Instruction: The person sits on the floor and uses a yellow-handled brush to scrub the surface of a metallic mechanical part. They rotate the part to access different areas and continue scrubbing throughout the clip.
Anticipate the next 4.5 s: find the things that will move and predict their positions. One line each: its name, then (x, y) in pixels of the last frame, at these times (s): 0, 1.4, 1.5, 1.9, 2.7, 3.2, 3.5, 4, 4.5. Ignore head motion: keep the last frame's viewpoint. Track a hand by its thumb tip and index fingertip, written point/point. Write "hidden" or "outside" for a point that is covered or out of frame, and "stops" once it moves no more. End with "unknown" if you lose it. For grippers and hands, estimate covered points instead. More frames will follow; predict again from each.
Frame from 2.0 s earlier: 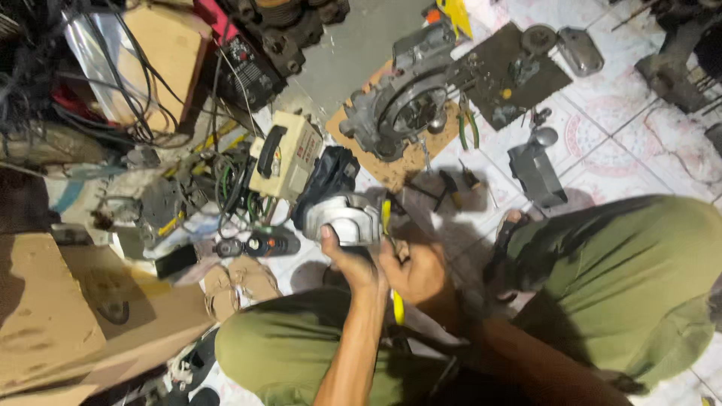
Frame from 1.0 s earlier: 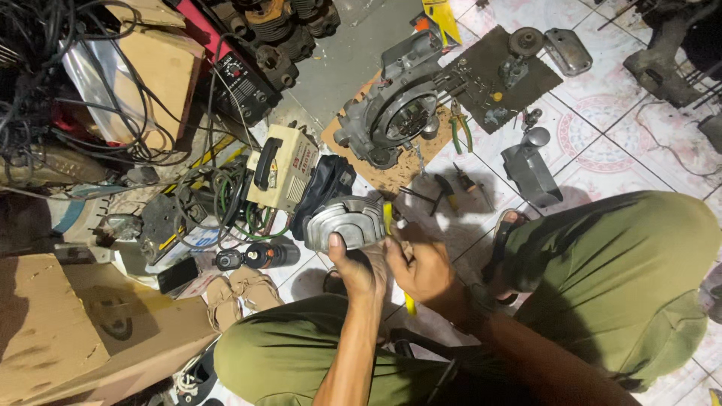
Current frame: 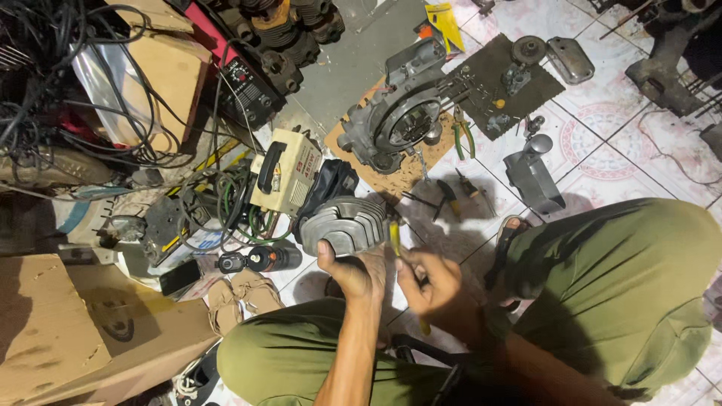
yellow-handled brush: (410, 277) (409, 240) (425, 225) (406, 270) (399, 265) (403, 272) (405, 275) (404, 262) (401, 270)
left hand: (324, 247)/(341, 215) (328, 260)/(350, 239) (311, 258)/(343, 236) (320, 255)/(338, 215) (316, 249)/(347, 256) (320, 261)/(341, 213) (320, 261)/(341, 214) (312, 253)/(343, 257) (308, 248)/(342, 242)
right hand: (398, 271)/(400, 269) (407, 246)/(410, 247) (414, 242)/(420, 245) (398, 270)/(405, 277) (390, 262)/(400, 264) (392, 269)/(394, 264) (394, 276)/(401, 285) (390, 264)/(392, 262) (391, 271)/(394, 261)

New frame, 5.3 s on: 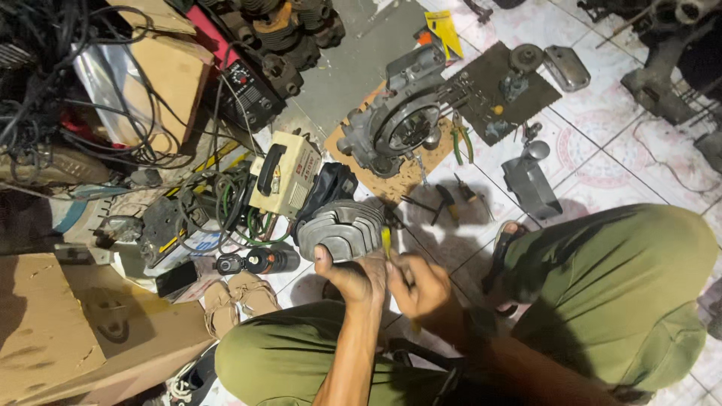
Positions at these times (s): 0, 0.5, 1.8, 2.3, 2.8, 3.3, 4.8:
yellow-handled brush: (400, 277) (400, 266) (402, 272) (410, 281) (411, 270) (415, 260) (406, 225)
left hand: (315, 250)/(344, 238) (322, 254)/(349, 228) (309, 253)/(336, 216) (305, 248)/(335, 241) (304, 250)/(338, 260) (313, 257)/(343, 254) (310, 240)/(344, 253)
right hand: (390, 277)/(390, 269) (392, 257)/(392, 252) (397, 276)/(392, 271) (398, 286)/(397, 278) (399, 276)/(397, 275) (421, 272)/(412, 271) (391, 236)/(393, 236)

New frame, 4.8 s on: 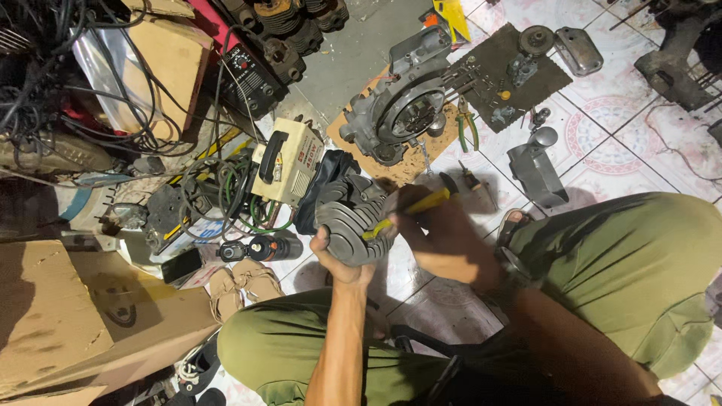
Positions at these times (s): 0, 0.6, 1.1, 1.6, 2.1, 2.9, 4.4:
yellow-handled brush: (406, 213) (417, 210) (416, 210) (412, 210) (445, 196) (428, 226) (431, 226)
left hand: (308, 227)/(343, 241) (316, 226)/(341, 238) (312, 231)/(338, 225) (315, 225)/(344, 225) (310, 228)/(337, 223) (311, 221)/(342, 223) (325, 218)/(353, 227)
right hand: (391, 224)/(393, 224) (400, 222)/(397, 223) (405, 216)/(403, 215) (398, 218)/(399, 230) (437, 204)/(429, 202) (417, 234)/(409, 227) (422, 236)/(414, 232)

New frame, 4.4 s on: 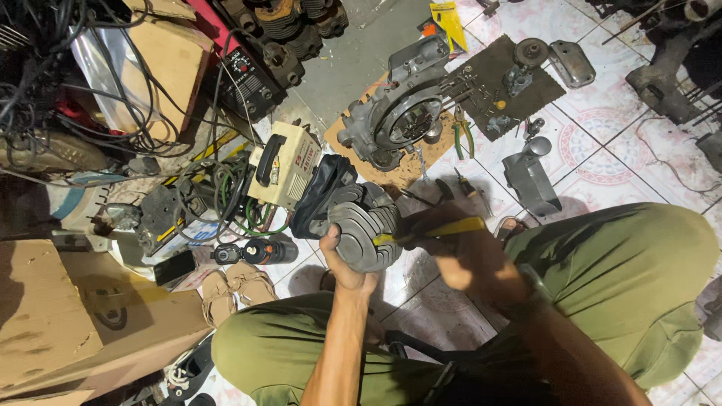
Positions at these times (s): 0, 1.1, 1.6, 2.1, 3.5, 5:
yellow-handled brush: (429, 231) (442, 234) (445, 227) (440, 228) (436, 242) (446, 266)
left hand: (323, 222)/(351, 230) (322, 228)/(349, 221) (319, 223)/(349, 226) (330, 228)/(355, 216) (332, 217)/(360, 238) (320, 232)/(349, 202)
right hand: (420, 241)/(412, 237) (426, 243)/(412, 247) (426, 234)/(414, 240) (426, 246)/(417, 240) (421, 252)/(422, 242) (431, 273)/(426, 265)

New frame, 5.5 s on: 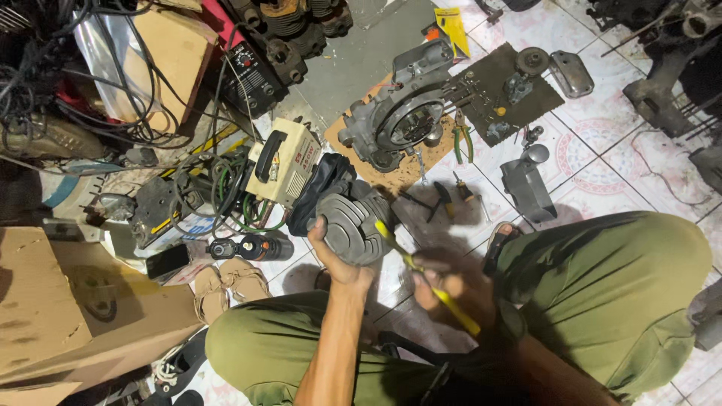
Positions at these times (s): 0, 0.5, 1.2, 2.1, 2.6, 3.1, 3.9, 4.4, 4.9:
finned metal cylinder head: (354, 224) (353, 221) (355, 223) (362, 223) (367, 226) (372, 223) (363, 222) (375, 225) (378, 226)
yellow-handled brush: (426, 280) (424, 278) (419, 268) (440, 246) (453, 227) (449, 224) (459, 243) (444, 239) (449, 236)
left hand: (322, 227)/(346, 196) (320, 226)/(349, 198) (324, 228)/(352, 204) (331, 225)/(355, 201) (334, 213)/(361, 231) (338, 208)/(364, 226) (325, 210)/(349, 226) (345, 211)/(366, 229) (346, 213)/(369, 234)
right hand: (421, 279)/(423, 272) (417, 280)/(424, 282) (419, 276)/(420, 278) (426, 253)/(425, 247) (427, 237)/(424, 226) (424, 234)/(419, 229) (423, 235)/(431, 233) (415, 248)/(418, 236) (424, 244)/(425, 233)

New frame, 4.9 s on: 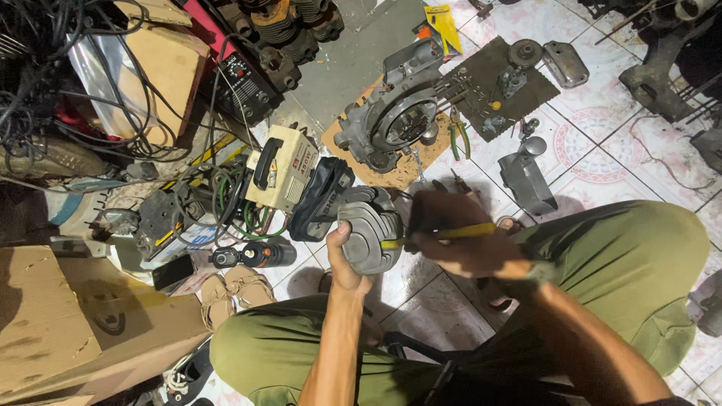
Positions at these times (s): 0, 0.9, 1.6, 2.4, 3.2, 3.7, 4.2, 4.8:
finned metal cylinder head: (369, 230) (357, 229) (357, 229) (361, 229) (346, 225) (347, 225) (353, 225) (354, 229)
yellow-handled brush: (439, 236) (465, 226) (433, 244) (437, 239) (431, 260) (428, 261) (415, 269) (426, 280)
left hand: (336, 219)/(360, 238) (319, 218)/(344, 229) (324, 223)/(350, 219) (323, 209)/(351, 216) (309, 219)/(339, 208) (312, 214)/(343, 215) (323, 226)/(345, 203) (325, 230)/(348, 209)
right hand: (414, 246)/(415, 234) (437, 233)/(446, 235) (426, 245)/(420, 246) (420, 238)/(405, 239) (414, 267)/(414, 258) (415, 260)/(413, 257) (405, 274)/(410, 270) (417, 281)/(423, 280)

